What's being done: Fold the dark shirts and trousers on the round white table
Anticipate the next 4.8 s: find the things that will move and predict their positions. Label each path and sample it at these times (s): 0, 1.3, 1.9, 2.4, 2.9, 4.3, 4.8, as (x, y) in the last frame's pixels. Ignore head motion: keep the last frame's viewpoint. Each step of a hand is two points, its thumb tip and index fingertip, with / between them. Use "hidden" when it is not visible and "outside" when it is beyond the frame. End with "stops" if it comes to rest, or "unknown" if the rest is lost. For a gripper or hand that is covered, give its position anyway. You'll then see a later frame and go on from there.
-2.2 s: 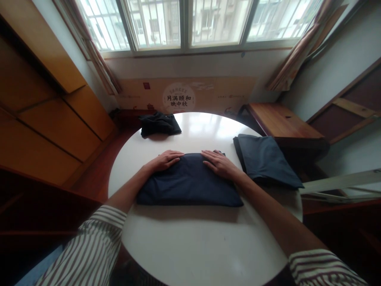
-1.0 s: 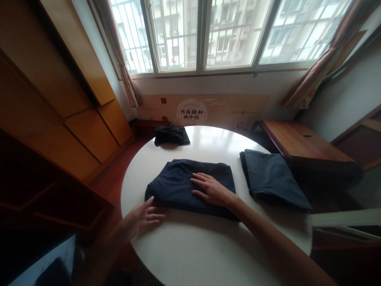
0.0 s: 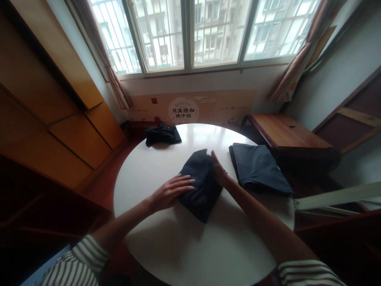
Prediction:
navy blue trousers: (199, 184) (201, 188) (194, 166) (190, 182) stops
left hand: (182, 196)/(193, 190) (184, 203)/(200, 204) (170, 160)/(171, 161) (174, 171)/(168, 169) (166, 170)/(163, 174) (176, 187)/(178, 179) (177, 178)/(179, 172)
right hand: (210, 152)/(197, 155) (216, 157)/(209, 154) (224, 142)/(210, 151) (201, 166)/(202, 165) (203, 168)/(206, 168) (166, 164)/(164, 165) (190, 163)/(189, 155)

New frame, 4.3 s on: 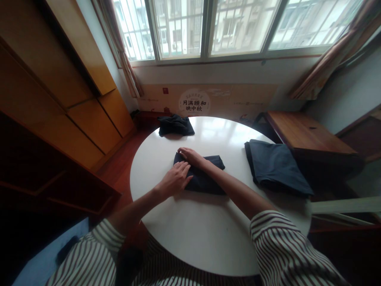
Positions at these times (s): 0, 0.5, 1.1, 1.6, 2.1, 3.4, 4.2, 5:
navy blue trousers: (200, 175) (201, 175) (200, 174) (196, 184) (197, 200) (282, 167) (279, 162) (279, 162)
left hand: (191, 177)/(192, 170) (191, 170)/(192, 164) (190, 162)/(189, 155) (186, 175)/(180, 171) (184, 188)/(187, 184) (269, 168)/(260, 156) (273, 187)/(281, 175) (277, 194)/(281, 177)
right hand: (179, 155)/(177, 155) (205, 156)/(203, 148) (210, 166)/(209, 157) (218, 185)/(229, 186) (226, 188)/(229, 179) (267, 150)/(262, 143) (247, 139)/(251, 139) (257, 155)/(253, 149)

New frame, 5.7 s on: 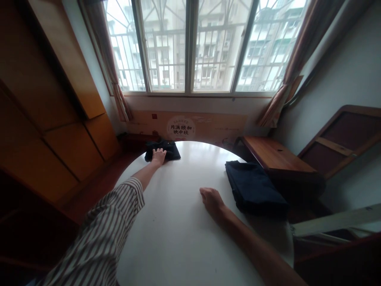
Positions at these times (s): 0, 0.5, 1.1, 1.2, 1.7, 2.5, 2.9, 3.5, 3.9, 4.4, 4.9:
black polo shirt: (163, 151) (185, 183) (182, 196) (180, 191) (180, 195) (182, 183) (182, 188) (175, 172) (180, 201) (174, 203) (178, 221)
left hand: (164, 154)/(166, 154) (176, 167)/(180, 169) (170, 166)/(172, 168) (161, 161)/(167, 163) (151, 159)/(149, 156) (178, 176)/(179, 178) (178, 179)/(180, 173) unknown
right hand: (206, 195)/(204, 199) (198, 193)/(201, 175) (205, 190)/(200, 181) (208, 188)/(203, 188) (211, 188)/(212, 183) (220, 177)/(223, 188) (213, 179)/(210, 183) (213, 178)/(212, 176) (208, 200)/(212, 195) (207, 222)/(204, 216) (209, 180)/(202, 177)

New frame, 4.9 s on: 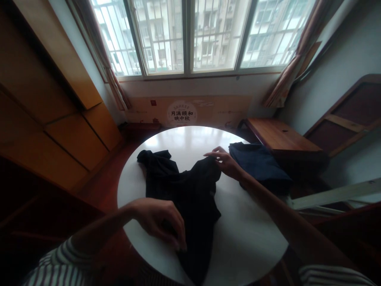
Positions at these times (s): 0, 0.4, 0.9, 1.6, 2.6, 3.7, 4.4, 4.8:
black polo shirt: (185, 199) (185, 207) (183, 177) (179, 153) (182, 183) (189, 191) stops
left hand: (179, 228)/(188, 226) (197, 170)/(198, 166) (181, 142)/(178, 138) (172, 144)/(168, 146) (184, 168)/(185, 166) (146, 188)/(148, 183) (157, 147)/(154, 148) (153, 144)/(149, 142)
right hand: (214, 161)/(206, 159) (200, 161)/(201, 152) (204, 178)/(201, 172) (206, 151)/(206, 149) (196, 198)/(194, 202) (251, 202)/(240, 190) (169, 221)/(163, 194) (165, 220)/(162, 195)

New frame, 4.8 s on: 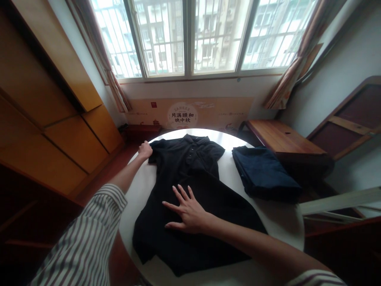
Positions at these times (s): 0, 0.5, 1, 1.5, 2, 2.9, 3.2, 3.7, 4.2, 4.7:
black polo shirt: (189, 200) (186, 201) (184, 186) (185, 186) (187, 183) (185, 194) (185, 195) (188, 195) stops
left hand: (153, 148)/(150, 145) (181, 158)/(179, 151) unknown
right hand: (166, 231)/(162, 203) (180, 171)/(180, 164) (186, 161)/(187, 155) (232, 222)/(223, 203) (242, 230)/(231, 233) (183, 176)/(184, 165) unknown

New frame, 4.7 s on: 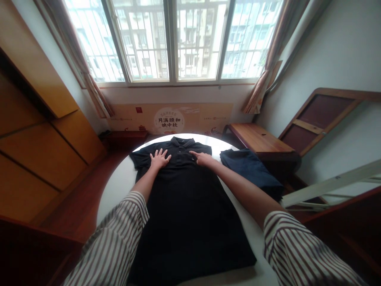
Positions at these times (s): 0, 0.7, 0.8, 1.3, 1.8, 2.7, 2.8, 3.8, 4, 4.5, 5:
black polo shirt: (183, 203) (184, 204) (182, 200) (182, 200) (182, 200) (178, 205) (177, 206) (174, 202) (173, 201) (177, 199) (177, 199)
right hand: (197, 161)/(191, 151) (187, 161)/(188, 160) (190, 158)/(193, 158) (195, 152)/(196, 148) (193, 184)/(191, 179) (235, 266)/(224, 260) (230, 253)/(222, 248) (209, 158)/(209, 154) (207, 156)/(207, 152) (190, 147)/(191, 144) (188, 151)/(189, 145)

